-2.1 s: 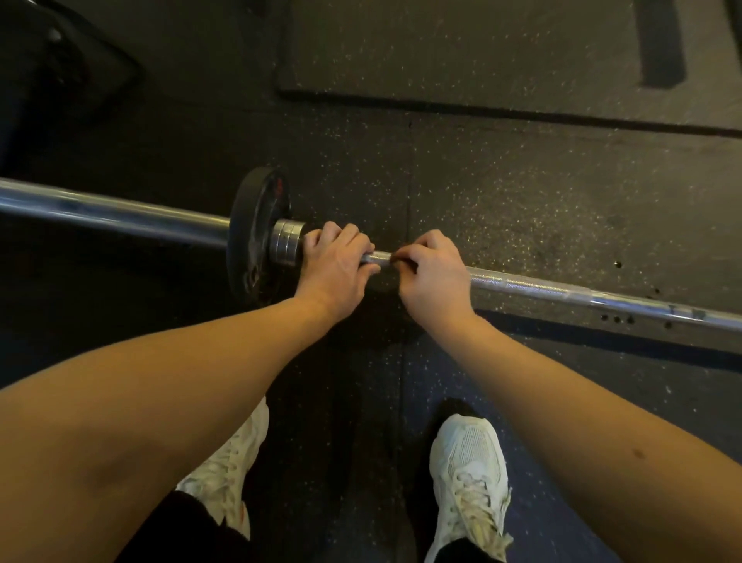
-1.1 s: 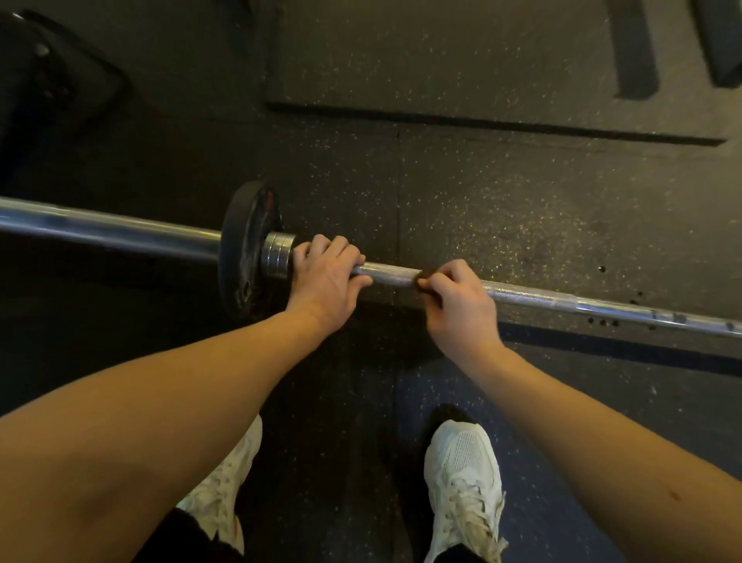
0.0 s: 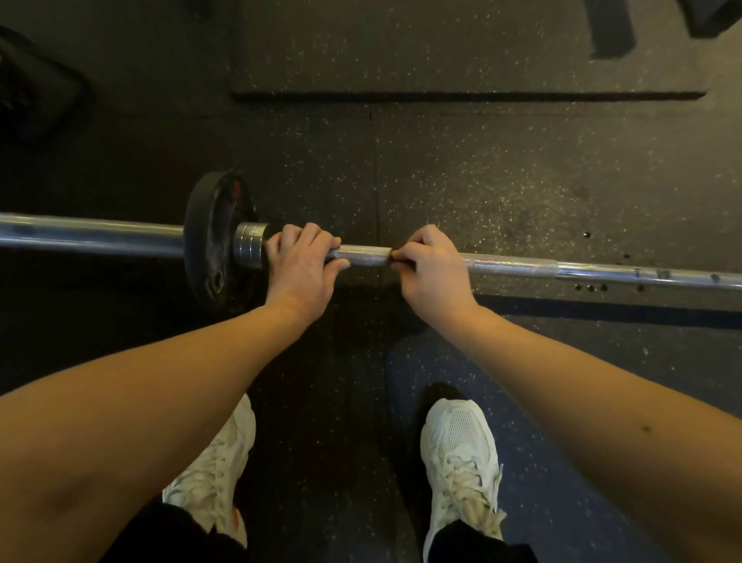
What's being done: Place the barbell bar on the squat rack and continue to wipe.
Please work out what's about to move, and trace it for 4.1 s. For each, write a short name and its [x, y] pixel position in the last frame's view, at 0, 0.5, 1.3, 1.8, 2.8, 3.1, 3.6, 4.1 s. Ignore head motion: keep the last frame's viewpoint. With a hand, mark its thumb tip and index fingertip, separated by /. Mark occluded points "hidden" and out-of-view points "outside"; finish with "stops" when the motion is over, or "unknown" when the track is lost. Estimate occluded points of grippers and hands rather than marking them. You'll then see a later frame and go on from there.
reddish-brown cloth: [400, 259] [419, 256] [345, 305] [302, 297] [295, 248] [337, 292] [354, 290] [358, 296]
left hand: [343, 256]/[337, 240] [345, 254]/[338, 241] [352, 314]/[335, 284] [299, 284]/[278, 257] [306, 265]/[303, 242] [320, 267]/[324, 249] [347, 266]/[355, 256] [351, 267]/[357, 254]
right hand: [393, 260]/[390, 254] [418, 265]/[416, 255] [360, 299]/[347, 296] [382, 257]/[374, 241] [387, 269]/[380, 237] [389, 270]/[380, 237] stops

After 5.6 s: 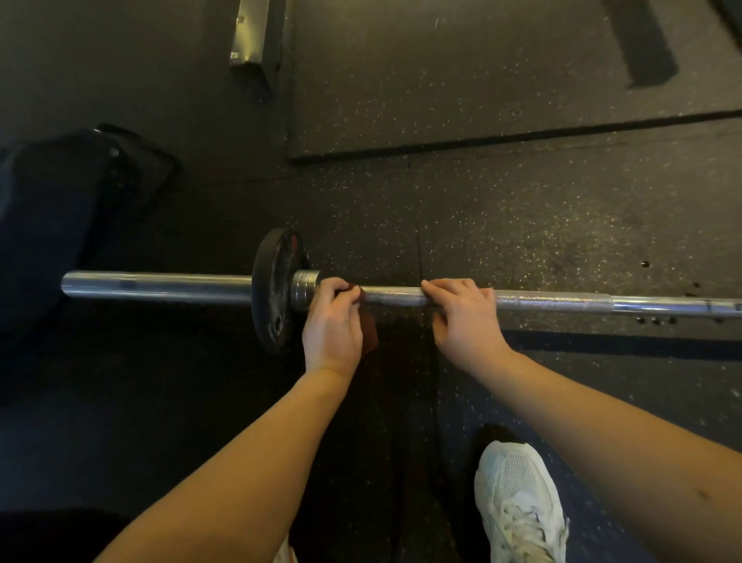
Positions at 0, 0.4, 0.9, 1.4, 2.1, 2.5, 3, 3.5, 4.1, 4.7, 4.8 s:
reddish-brown cloth: [366, 326] [398, 322] [377, 337] [401, 323] [416, 313] [365, 322] [377, 335] [398, 333] [426, 332] [407, 346] [434, 330]
left hand: [353, 304]/[356, 289] [393, 295]/[399, 280] [367, 315]/[368, 298] [393, 283]/[395, 271] [412, 301]/[414, 290] [353, 295]/[352, 281] [361, 292]/[362, 280] [382, 291]/[384, 280] [418, 298]/[418, 282] [384, 301]/[390, 288] [376, 291]/[376, 271]
right hand: [437, 308]/[425, 277] [440, 303]/[424, 277] [442, 305]/[425, 280] [442, 303]/[425, 278] [444, 306]/[427, 275] [441, 302]/[426, 275] [443, 302]/[425, 279] [441, 299]/[424, 275] [442, 299]/[427, 277] [420, 317]/[414, 314] [434, 303]/[432, 290]

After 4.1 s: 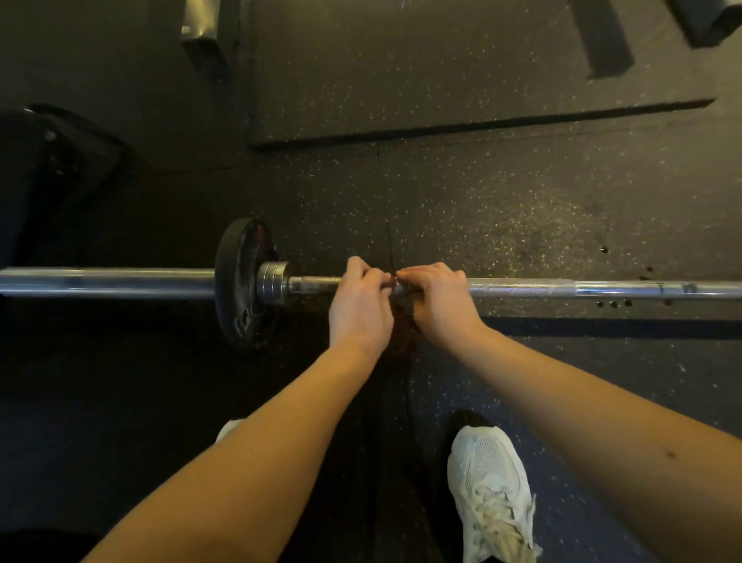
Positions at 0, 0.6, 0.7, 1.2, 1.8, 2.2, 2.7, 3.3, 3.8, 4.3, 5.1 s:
reddish-brown cloth: [398, 323] [379, 338] [406, 321] [409, 285] [414, 285] [441, 311] [458, 309] [477, 310] [471, 311] [467, 295] [483, 320]
left hand: [389, 289]/[389, 273] [354, 293]/[361, 280] [347, 283]/[346, 262] [356, 284]/[356, 269] [363, 284]/[362, 267] [426, 283]/[421, 266] stops
right hand: [413, 290]/[398, 268] [391, 308]/[386, 306] [405, 293]/[403, 281] [427, 303]/[416, 284] [434, 306]/[425, 287] [447, 296]/[446, 286] [464, 284]/[464, 273] [488, 302]/[485, 293] [482, 300]/[478, 289] [459, 297]/[459, 287] [498, 302]/[494, 293]

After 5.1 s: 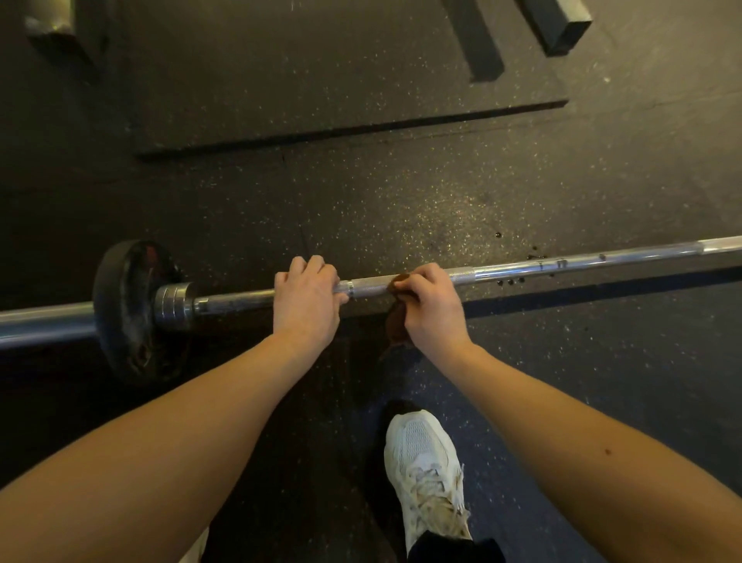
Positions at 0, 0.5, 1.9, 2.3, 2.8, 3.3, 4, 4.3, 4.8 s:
reddish-brown cloth: [398, 313] [414, 321] [388, 331] [410, 313] [443, 297] [450, 299] [400, 324] [373, 287] [390, 308]
right hand: [409, 294]/[405, 286] [434, 299]/[432, 293] [428, 300]/[430, 298] [437, 282]/[441, 279] [467, 271]/[473, 267] [469, 269]/[476, 265] [420, 288]/[415, 281] [368, 294]/[364, 270] [366, 274]/[358, 260]

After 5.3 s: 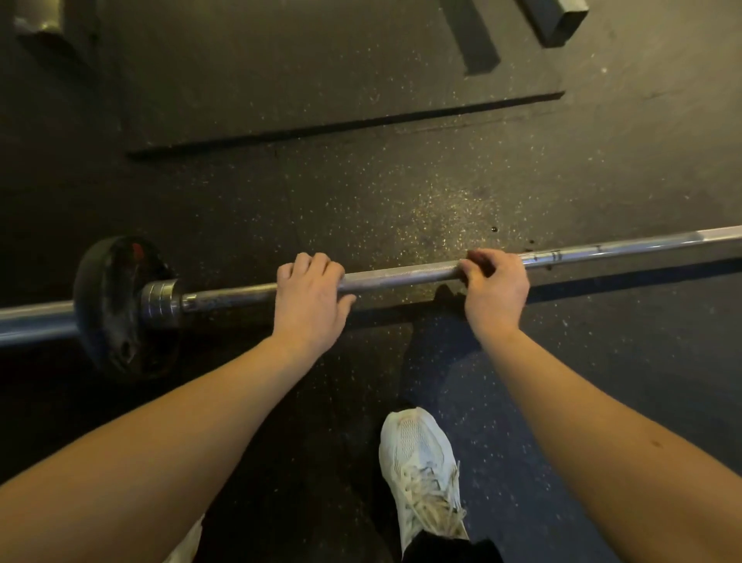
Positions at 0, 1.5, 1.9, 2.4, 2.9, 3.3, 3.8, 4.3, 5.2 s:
reddish-brown cloth: [478, 267] [384, 281] [460, 290] [420, 296] [273, 308] [299, 299] [229, 308] [356, 296] [363, 305]
left hand: [352, 288]/[340, 268] [347, 287]/[338, 276] [346, 286]/[337, 275] [321, 296]/[320, 269] [253, 326]/[232, 283] [237, 331]/[207, 290] [229, 337]/[197, 292] [290, 299]/[276, 271] [300, 291]/[291, 275]
right hand: [465, 263]/[469, 253] [389, 281]/[381, 275] [468, 265]/[460, 260] [428, 264]/[421, 259] [270, 285]/[262, 280] [277, 255]/[277, 249] [230, 297]/[213, 267] [384, 293]/[366, 263] [335, 286]/[334, 277]

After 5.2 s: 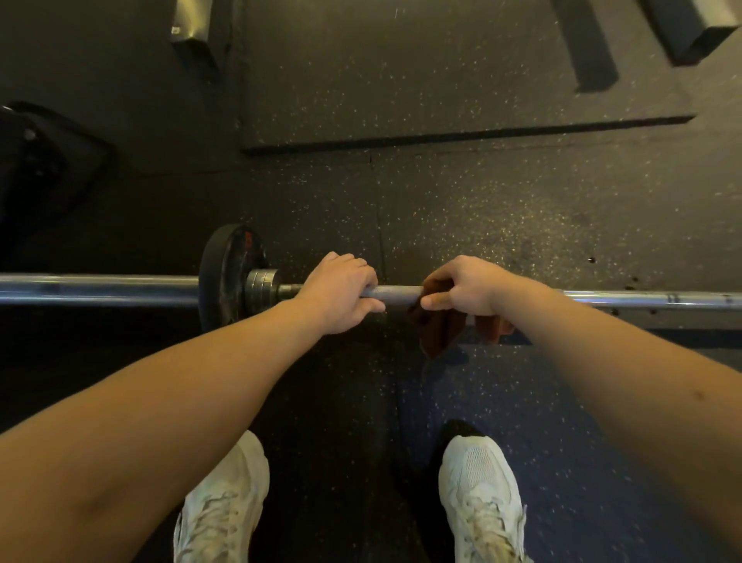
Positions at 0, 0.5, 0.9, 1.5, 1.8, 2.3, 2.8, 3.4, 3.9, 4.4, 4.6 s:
reddish-brown cloth: [446, 322] [515, 300] [437, 301] [362, 294] [420, 303] [340, 303] [321, 279] [318, 282] [402, 287] [455, 284] [505, 289]
left hand: [386, 298]/[377, 280] [370, 330]/[350, 279] [354, 344]/[328, 285] [337, 335]/[318, 280] [347, 318]/[321, 277] [330, 316]/[330, 292] [329, 300]/[321, 272] [320, 303]/[314, 274] [395, 300]/[394, 268] [461, 298]/[461, 274] [509, 296]/[508, 267]
right hand: [422, 298]/[419, 289] [526, 289]/[529, 284] [458, 302]/[457, 278] [370, 301]/[363, 273] [435, 300]/[431, 278] [394, 292]/[376, 288] [489, 311]/[483, 286] [489, 304]/[485, 284] [495, 305]/[491, 285] [529, 304]/[524, 288] [543, 303]/[534, 290]

